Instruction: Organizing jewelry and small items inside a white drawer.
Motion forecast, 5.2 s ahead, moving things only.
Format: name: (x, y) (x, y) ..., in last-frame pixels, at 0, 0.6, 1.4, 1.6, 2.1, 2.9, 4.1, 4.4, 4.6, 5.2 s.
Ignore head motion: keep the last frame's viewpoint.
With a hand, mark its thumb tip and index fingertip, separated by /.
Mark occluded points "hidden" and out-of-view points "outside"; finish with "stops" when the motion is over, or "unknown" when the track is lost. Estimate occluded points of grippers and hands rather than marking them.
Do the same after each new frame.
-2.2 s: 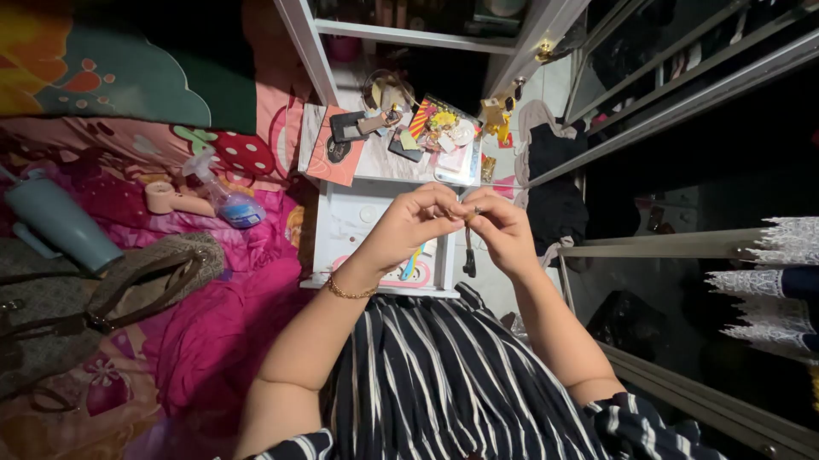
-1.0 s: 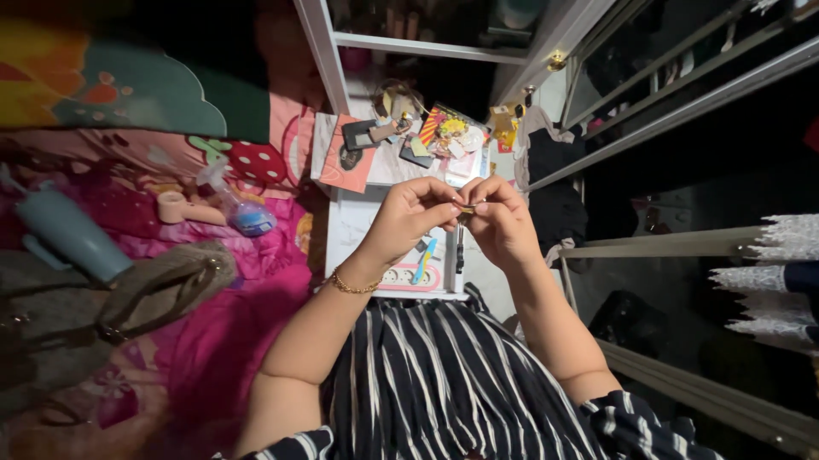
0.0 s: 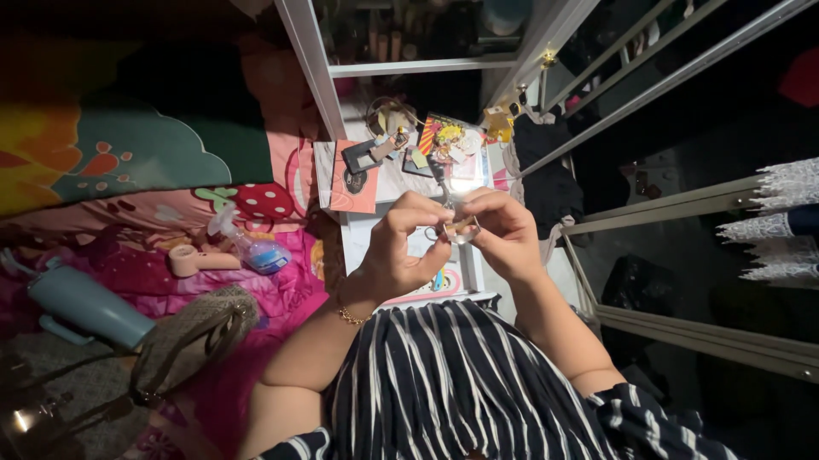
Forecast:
bunch of keys with metal rings: (456, 220) (458, 208) (462, 210) (464, 211) (470, 222) (471, 236) (467, 226) (465, 228) stops
left hand: (448, 237)/(432, 216) (452, 233)/(442, 216) (463, 225)/(452, 214) (471, 233)/(460, 221) (461, 234)/(462, 217) (472, 254)/(466, 244) (453, 238)/(455, 222) (453, 238)/(458, 227) (457, 236)/(460, 222) (456, 244)/(459, 240)
right hand: (475, 233)/(472, 211) (478, 224)/(481, 211) (476, 224)/(485, 203) (480, 225)/(492, 209) (481, 222)/(480, 203) (487, 232)/(488, 221) (487, 220)/(466, 212) (468, 222)/(466, 220) (470, 222)/(470, 221) (473, 232)/(467, 229)

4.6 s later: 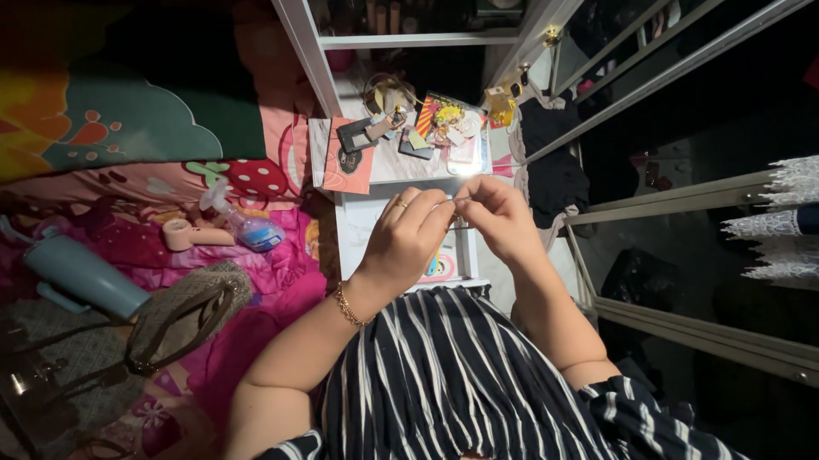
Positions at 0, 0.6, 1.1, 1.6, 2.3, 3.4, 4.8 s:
bunch of keys with metal rings: (457, 211) (457, 216) (447, 204) (450, 191) (451, 201) (458, 205) (455, 212)
left hand: (445, 219)/(448, 204) (443, 226)/(446, 222) (434, 213)/(435, 207) (430, 199)/(435, 188) (441, 207)/(441, 196) (453, 252)/(461, 239) (442, 212)/(439, 201)
right hand: (462, 204)/(461, 203) (464, 215)/(458, 212) (452, 205)/(441, 206) (452, 196)/(453, 182) (460, 210)/(466, 198) (475, 232)/(484, 222) (464, 215)/(464, 207)

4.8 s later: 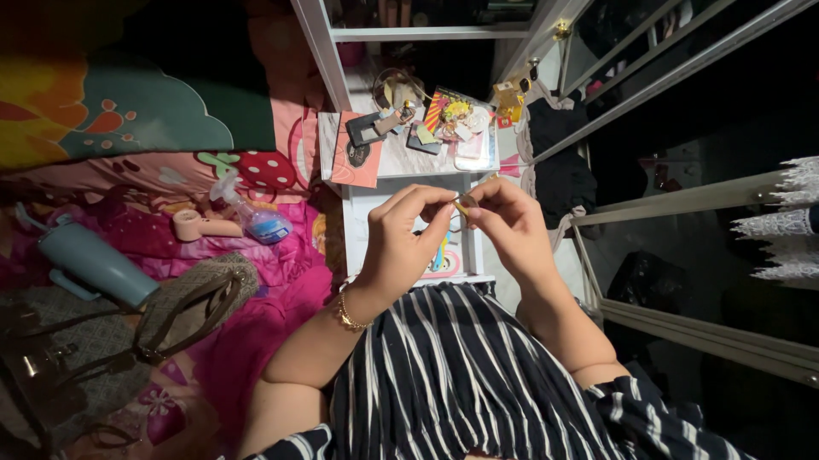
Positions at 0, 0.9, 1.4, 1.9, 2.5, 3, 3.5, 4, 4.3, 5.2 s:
bunch of keys with metal rings: (463, 207) (457, 203) (457, 202) (458, 205) (459, 208) (460, 211) (459, 205) (465, 212) (473, 216) (474, 221)
right hand: (471, 211)/(471, 203) (464, 202)/(469, 191) (463, 208)/(466, 196) (469, 208)/(467, 201) (463, 209)/(464, 206) (464, 211)/(465, 208) (462, 208)/(463, 208) (477, 212)/(464, 208) (490, 216)/(476, 213) (484, 217)/(477, 212)

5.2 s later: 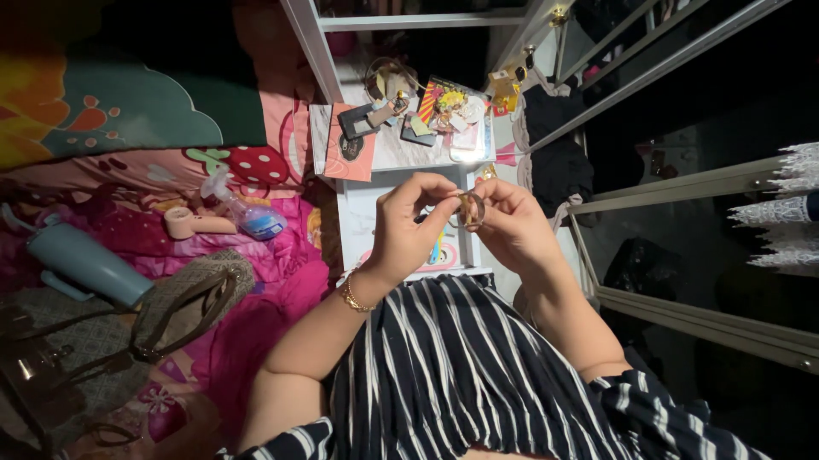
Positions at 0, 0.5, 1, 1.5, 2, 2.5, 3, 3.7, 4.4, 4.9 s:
bunch of keys with metal rings: (470, 211) (471, 216) (474, 220) (472, 227) (469, 226) (471, 225) (466, 221) (466, 219) (455, 225) (452, 227)
left hand: (454, 200)/(449, 188) (452, 203)/(450, 193) (459, 207)/(458, 197) (454, 218)/(450, 215) (461, 246)/(463, 223) (463, 238)/(464, 226) (454, 235)/(451, 212) (451, 233)/(365, 174) (454, 238)/(384, 169) (457, 247)/(386, 189)
right hand: (479, 206)/(472, 202) (483, 223)/(471, 220) (489, 225)/(465, 226) (483, 229)/(474, 235) (474, 243)/(479, 235) (476, 248)/(478, 235) (481, 233)/(479, 226) (473, 228)/(475, 217) (467, 231)/(472, 222) (465, 227)/(459, 213)

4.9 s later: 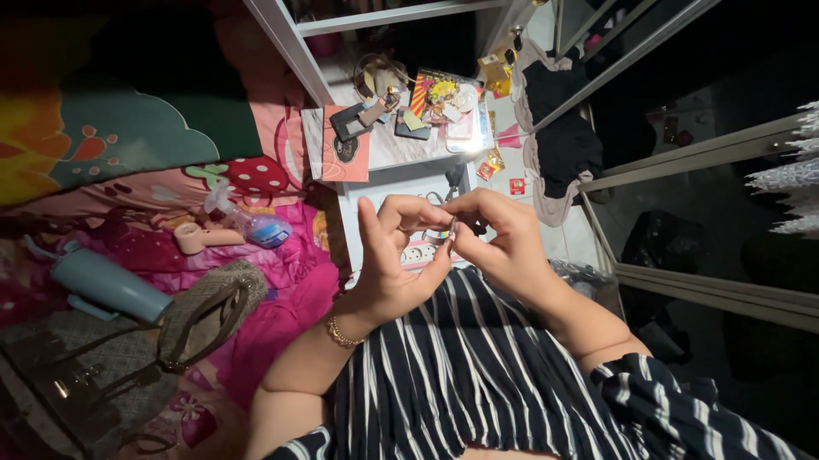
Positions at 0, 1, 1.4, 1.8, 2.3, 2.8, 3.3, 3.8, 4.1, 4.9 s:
bunch of keys with metal rings: (444, 225) (450, 213) (449, 208) (440, 195) (431, 195) (415, 137) (424, 102) (432, 69) stops
pink and white power strip: (416, 254) (416, 254) (416, 254) (416, 254) (416, 254) (416, 254) (407, 226) (407, 229) (407, 226) (285, 212)
blue and yellow strap-like item: hidden hidden hidden hidden (445, 221) (445, 221) (445, 221) (445, 221) (443, 216) (388, 134)
left hand: (448, 246)/(362, 197) (448, 239)/(367, 180) (446, 235)/(367, 185) (435, 219)/(358, 151) (412, 201)/(365, 135) (358, 169)/(336, 152) (375, 204)/(364, 193) (396, 219)/(389, 209) (396, 214)/(391, 211) (280, 250)/(277, 250)
right hand: (454, 225)/(447, 211) (456, 209)/(449, 202) (451, 214)/(448, 202) (442, 210)/(435, 180) (427, 230)/(423, 194) (403, 135)/(413, 144) (393, 63)/(393, 44) (420, 161)/(410, 157) (432, 188)/(425, 184) (391, 126)/(395, 132)

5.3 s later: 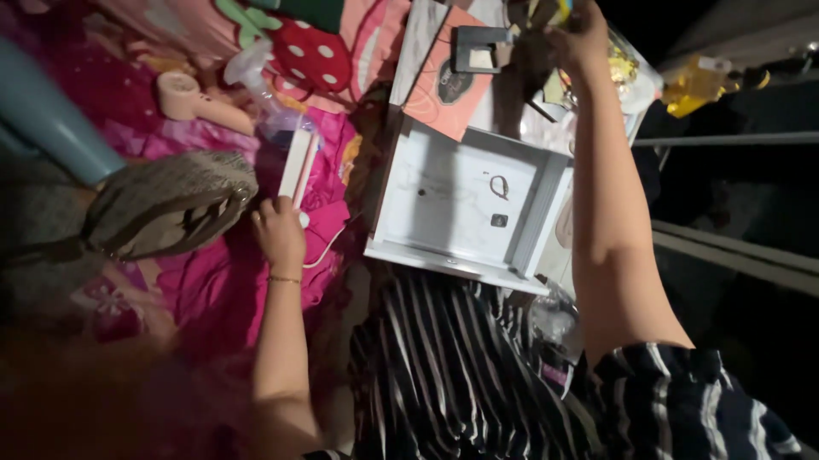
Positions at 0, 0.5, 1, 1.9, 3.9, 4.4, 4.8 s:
pink and white power strip: (297, 172) (268, 182) (255, 208) stops
blue and yellow strap-like item: (559, 13) (537, 42) stops
black hair tie: (499, 187) (499, 187) (508, 200) (595, 84) hidden hidden hidden
small black square piece: (499, 220) (499, 220) (499, 220) (617, 91) hidden hidden hidden
small round white lid: (439, 162) (439, 162) (439, 162) (422, 163) hidden hidden hidden
bright pink cloth: (237, 275) (237, 275) (237, 275) (237, 275) hidden (465, 270) (469, 254)
left hand: (295, 211)/(286, 205) (288, 206)/(281, 180) (439, 191)/(440, 187) (465, 166)/(463, 164) unknown
right hand: (549, 27)/(566, 9) (510, 202)/(510, 202) (517, 196)/(518, 194) (620, 84)/(632, 62) (166, 374)/(150, 337) (473, 252)/(481, 234) (468, 190)/(503, 178)

